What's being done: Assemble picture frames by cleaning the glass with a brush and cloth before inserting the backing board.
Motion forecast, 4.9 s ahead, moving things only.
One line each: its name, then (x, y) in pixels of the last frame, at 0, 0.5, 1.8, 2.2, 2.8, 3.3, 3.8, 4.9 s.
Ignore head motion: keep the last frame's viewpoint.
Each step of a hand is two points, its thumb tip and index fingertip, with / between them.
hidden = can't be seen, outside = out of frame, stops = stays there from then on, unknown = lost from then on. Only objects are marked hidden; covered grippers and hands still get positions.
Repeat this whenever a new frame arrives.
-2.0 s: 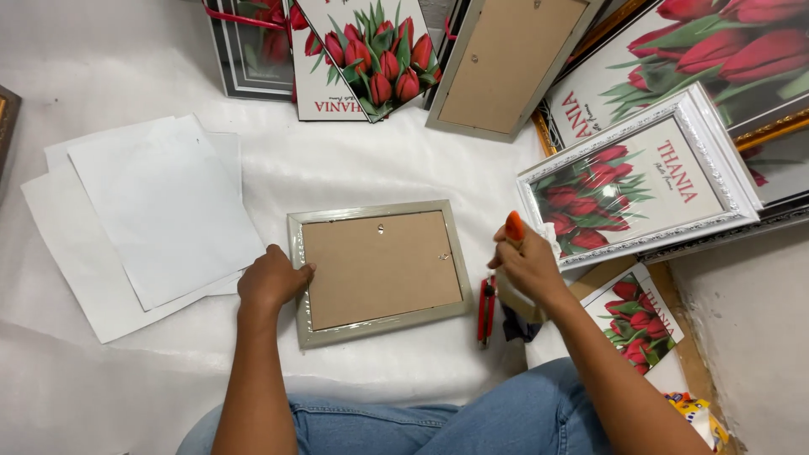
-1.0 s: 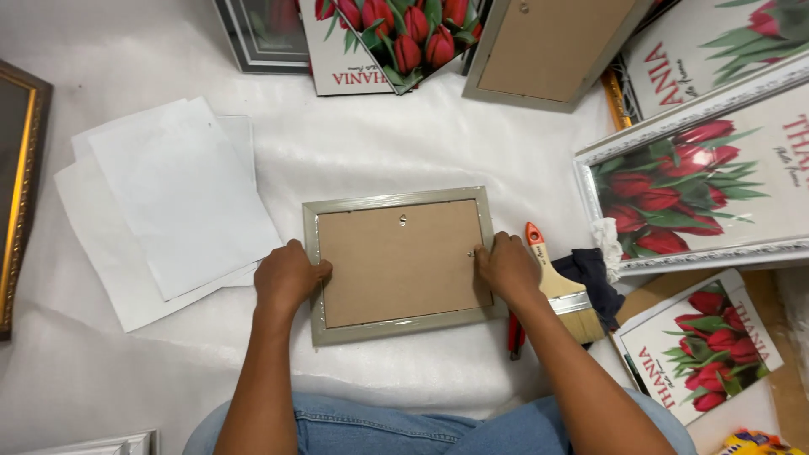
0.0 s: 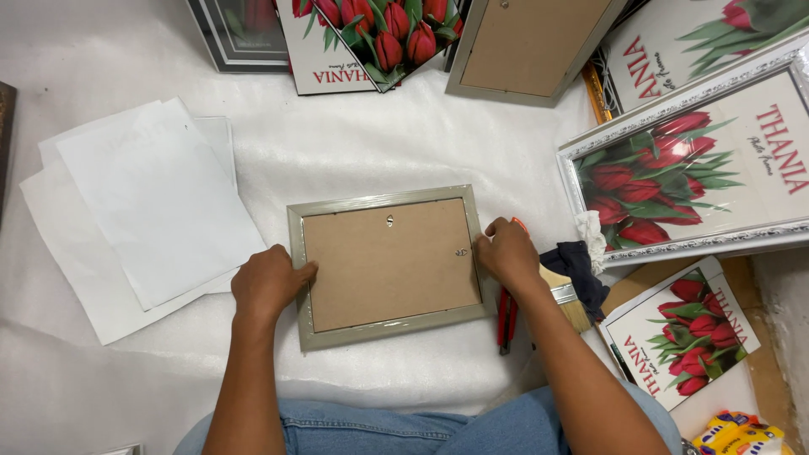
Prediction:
red utility knife: (506, 318) (507, 328) (541, 400) outside outside outside (487, 286) (488, 260)
left hand: (313, 267)/(286, 271) (307, 256)/(281, 255) (314, 324)/(307, 301) (367, 370)/(351, 331) (487, 415)/(432, 399) (434, 426)/(424, 417) (482, 387)/(463, 399) (387, 262)/(363, 238)
right hand: (486, 240)/(491, 239) (504, 289)/(516, 272) (517, 329)/(518, 315) (512, 347)/(507, 342) (548, 368)/(525, 336) (520, 291)/(507, 258) (466, 273)/(449, 257) (451, 256)/(467, 275)

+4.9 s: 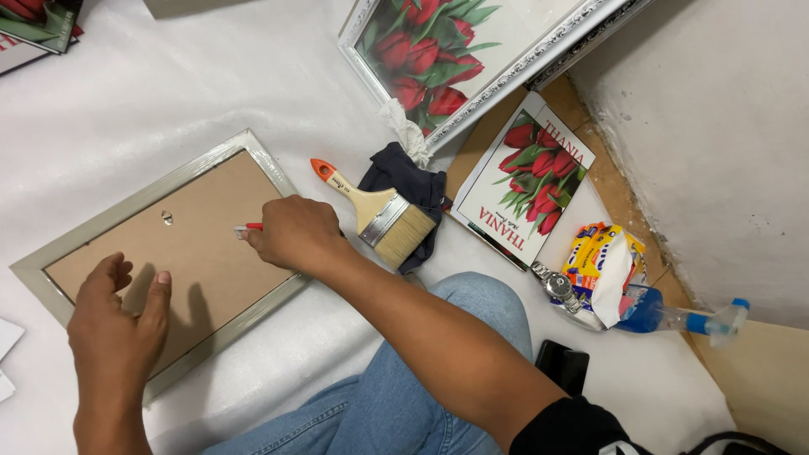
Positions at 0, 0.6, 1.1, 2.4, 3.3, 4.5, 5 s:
red utility knife: (255, 231) (252, 235) (302, 209) (313, 214) hidden hidden (308, 179)
brown backing board: (174, 259) (174, 259) (174, 259) (174, 259) (174, 259) (198, 276) (188, 280)
left hand: (159, 279)/(115, 265) (162, 283)/(115, 267) (164, 291)/(115, 273) (177, 318)/(114, 288) (296, 307)/(216, 250) (296, 304)/(214, 246) (288, 304)/(204, 248)
right hand: (244, 233)/(282, 242) (243, 240)/(277, 245) (298, 210)/(321, 211) (289, 224)/(331, 220) (285, 220)/(325, 223) (292, 220)/(320, 229) (284, 209)/(319, 206)

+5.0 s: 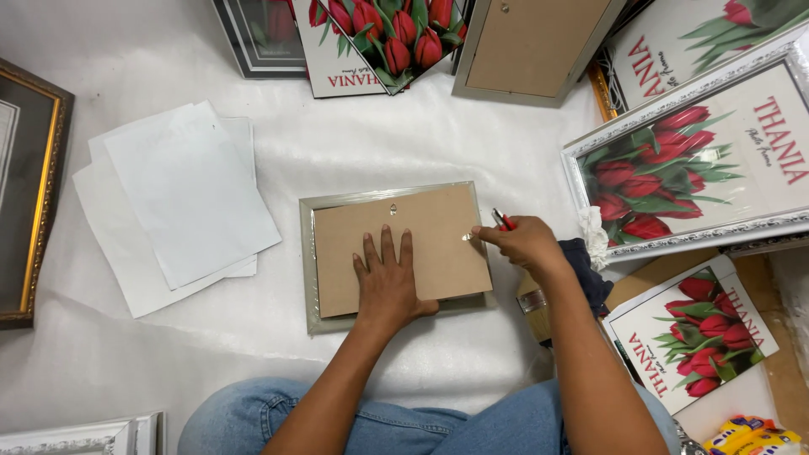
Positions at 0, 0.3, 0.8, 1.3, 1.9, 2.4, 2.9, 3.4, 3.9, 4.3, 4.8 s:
red utility knife: (504, 222) (503, 255) (539, 229) (513, 250) (514, 236) (571, 105) (575, 94) (549, 246) (545, 220) (561, 233) (561, 233)
brown backing board: (401, 250) (401, 251) (415, 214) (391, 179) (467, 122) (538, 21) (544, 7) (526, 29) stops
left hand: (438, 306)/(405, 236) (445, 298)/(399, 229) (327, 220)/(305, 223) (309, 224)/(321, 229) (353, 227)/(363, 220) (306, 195)/(318, 198) (300, 192)/(315, 197) (313, 204)/(318, 217) (326, 230)/(309, 216) (357, 248)/(344, 216) (348, 248)/(339, 222)
right hand: (478, 235)/(497, 245) (475, 247)/(480, 246) (500, 209)/(500, 207) (507, 191)/(475, 202) (518, 184)/(506, 194) (583, 52)/(579, 56) (589, 43)/(582, 48) (527, 222)/(537, 208) (529, 233)/(547, 196) (474, 244)/(479, 226) (447, 260)/(456, 226)

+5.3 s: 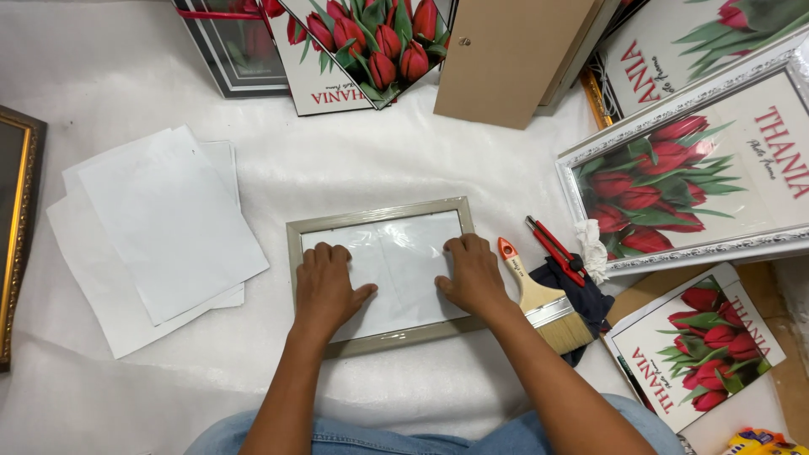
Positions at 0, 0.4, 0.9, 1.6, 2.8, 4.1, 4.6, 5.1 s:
clear plastic sheet: (389, 274) (389, 266) (388, 251) (364, 155) (351, 165) stops
white creased paper insert: (387, 274) (387, 274) (387, 274) (387, 274) (385, 266) (362, 287) (328, 289) (375, 286)
left hand: (369, 289)/(347, 262) (360, 319)/(348, 314) (351, 274)/(345, 282) (324, 148)/(321, 154) (378, 238)/(347, 205) (314, 336)/(326, 333) (263, 341)/(288, 323) (252, 357)/(301, 305)
right hand: (442, 282)/(449, 258) (442, 300)/(451, 292) (439, 264)/(448, 269) (476, 220)/(481, 183) (451, 279)/(451, 284) (419, 284)/(437, 261) (396, 296)/(393, 272) (427, 270)/(420, 259)

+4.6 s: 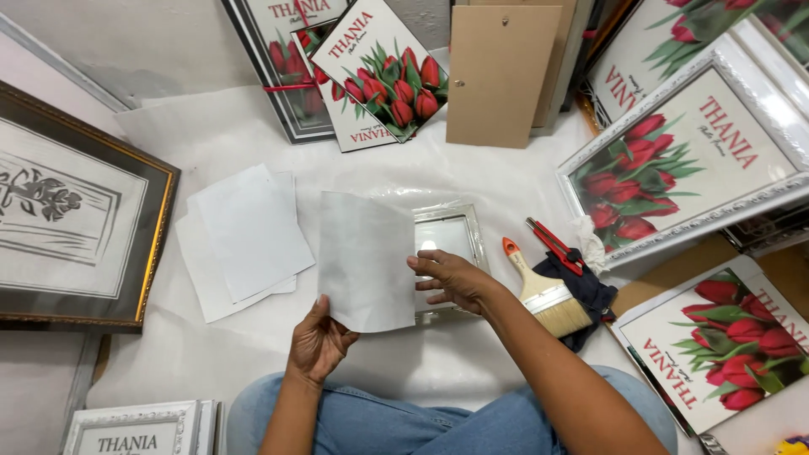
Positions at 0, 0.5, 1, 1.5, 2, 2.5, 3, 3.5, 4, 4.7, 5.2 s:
paintbrush with orange-tipped wooden handle: (542, 289) (542, 289) (542, 289) (542, 289) (542, 289) (542, 289) (542, 289) (529, 283) (342, 303) (412, 280) (460, 281)
silver-grey picture frame: (417, 265) (417, 265) (417, 265) (417, 265) (417, 265) (417, 265) (417, 265) (417, 265) (407, 277) stops
white creased paper insert: (367, 262) (404, 266) (415, 277) (396, 269) (228, 252) stops
left hand: (320, 300)/(338, 288) (311, 304)/(348, 280) (332, 308)/(366, 279) (339, 296)/(338, 290) (249, 294)/(253, 301) (240, 295)/(240, 302) (248, 293)/(205, 317) (322, 279)/(300, 272) (336, 270)/(323, 266) (338, 271)/(325, 269) (341, 272)/(328, 272)
right hand: (413, 261)/(420, 259) (444, 253)/(440, 247) (439, 270)/(430, 261) (462, 249)/(460, 241) (458, 226)/(455, 225) (461, 226)/(457, 225) (542, 246)/(549, 253) (520, 267)/(543, 259) (359, 317)/(357, 300) (429, 288)/(429, 277) (460, 272)/(485, 271)

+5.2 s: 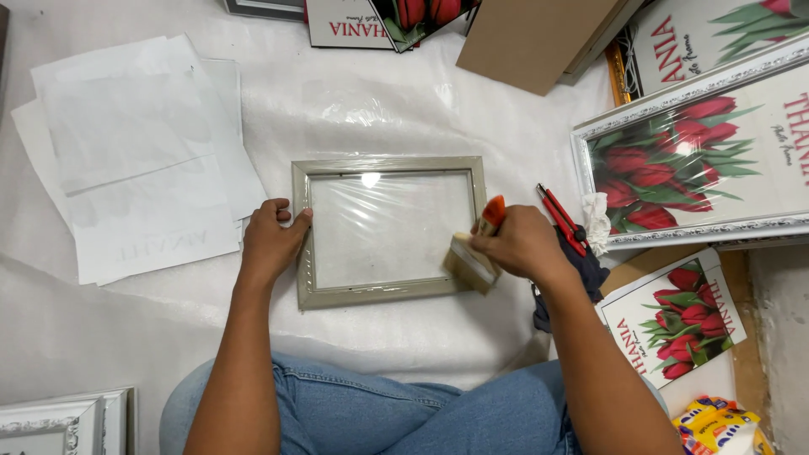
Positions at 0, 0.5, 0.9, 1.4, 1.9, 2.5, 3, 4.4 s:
paintbrush with orange-tipped wooden handle: (477, 246) (474, 201) (375, 239) (181, 260) (379, 227) (394, 310) (166, 364) (231, 253)
left hand: (309, 212)/(285, 207) (308, 215)/(285, 208) (298, 200)/(272, 193) (286, 192)/(264, 187) (285, 190)/(265, 187) (286, 189)/(266, 185) (289, 191)/(270, 187) (298, 196)/(278, 191)
right hand: (469, 232)/(491, 233) (483, 192)/(489, 194) (434, 226)/(434, 214) (329, 193)/(337, 189) (473, 177)/(478, 172) (472, 253)/(477, 245) (338, 271)/(339, 262) (373, 194)/(380, 188)

